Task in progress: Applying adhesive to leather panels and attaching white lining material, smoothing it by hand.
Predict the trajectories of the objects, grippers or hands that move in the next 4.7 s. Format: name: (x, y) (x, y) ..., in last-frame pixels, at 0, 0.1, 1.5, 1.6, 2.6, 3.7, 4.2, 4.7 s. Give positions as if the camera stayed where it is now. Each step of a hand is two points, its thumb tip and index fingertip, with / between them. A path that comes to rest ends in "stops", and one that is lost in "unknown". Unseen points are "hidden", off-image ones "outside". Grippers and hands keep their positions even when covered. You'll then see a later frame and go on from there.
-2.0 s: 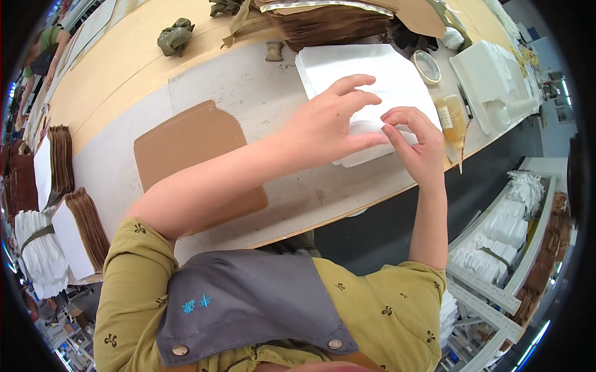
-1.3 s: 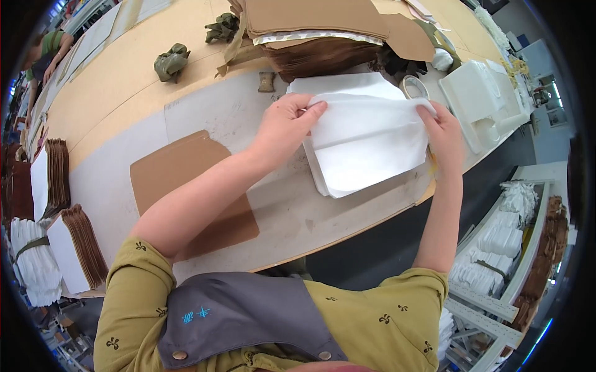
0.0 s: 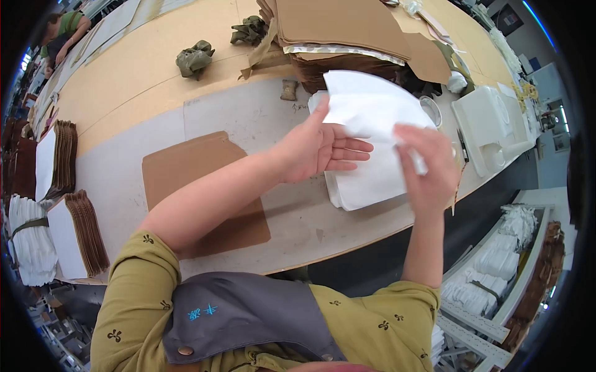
white lining sheet: (380, 119) (377, 135) (188, 201) (189, 198) (194, 176) stops
left hand: (332, 100)/(366, 133) (313, 89)/(360, 126) (150, 204)/(150, 195) (151, 201)/(151, 192) (159, 182)/(160, 171) (159, 183)/(158, 172) (155, 188)/(154, 175) (208, 167)/(208, 147)
right hand: (396, 141)/(399, 130) (371, 173)/(372, 163) (244, 196)/(235, 184) (245, 191)/(236, 180) (253, 161)/(249, 151) (252, 163)/(249, 154) (245, 167)/(245, 153) (235, 178)/(231, 158)

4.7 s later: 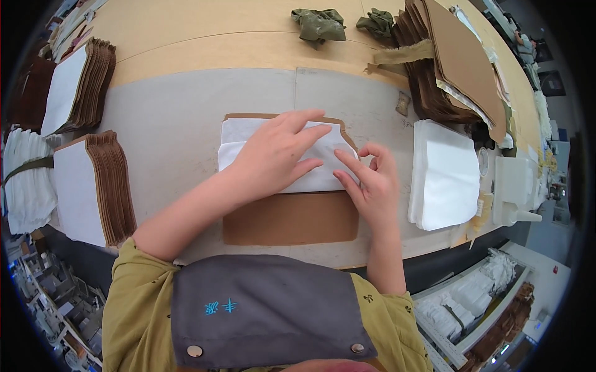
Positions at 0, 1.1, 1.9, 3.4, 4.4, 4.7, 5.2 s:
white lining sheet: (294, 162) (286, 178) stops
left hand: (316, 155)/(324, 135) (220, 220)/(231, 216) (235, 235)/(242, 231) (224, 245)/(229, 232) (229, 254)/(232, 232) (256, 250)/(264, 206) (257, 173)/(249, 125)
right hand: (337, 173)/(342, 153) (354, 219)/(348, 209) (372, 230)/(354, 218) (364, 223)/(364, 205) (273, 261)/(265, 218) (276, 260)/(267, 219) (276, 259)/(261, 227)

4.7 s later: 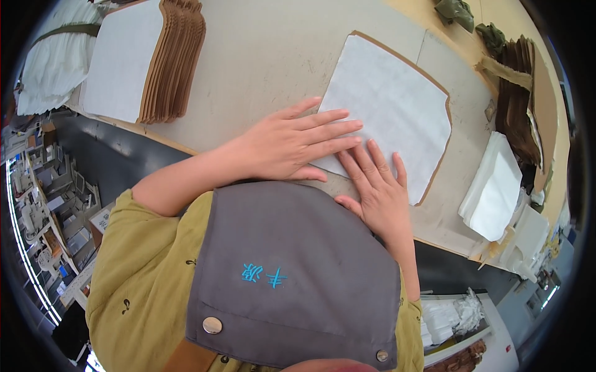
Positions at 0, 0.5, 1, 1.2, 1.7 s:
left hand: (324, 178)/(354, 134) (355, 99)/(367, 51) (341, 101)/(356, 57) (339, 102)/(352, 57) (345, 95)/(350, 44)
right hand: (334, 197)/(344, 150) (335, 197)/(337, 155) (333, 139)/(370, 89) (351, 133)/(389, 92) (366, 121)/(405, 79)

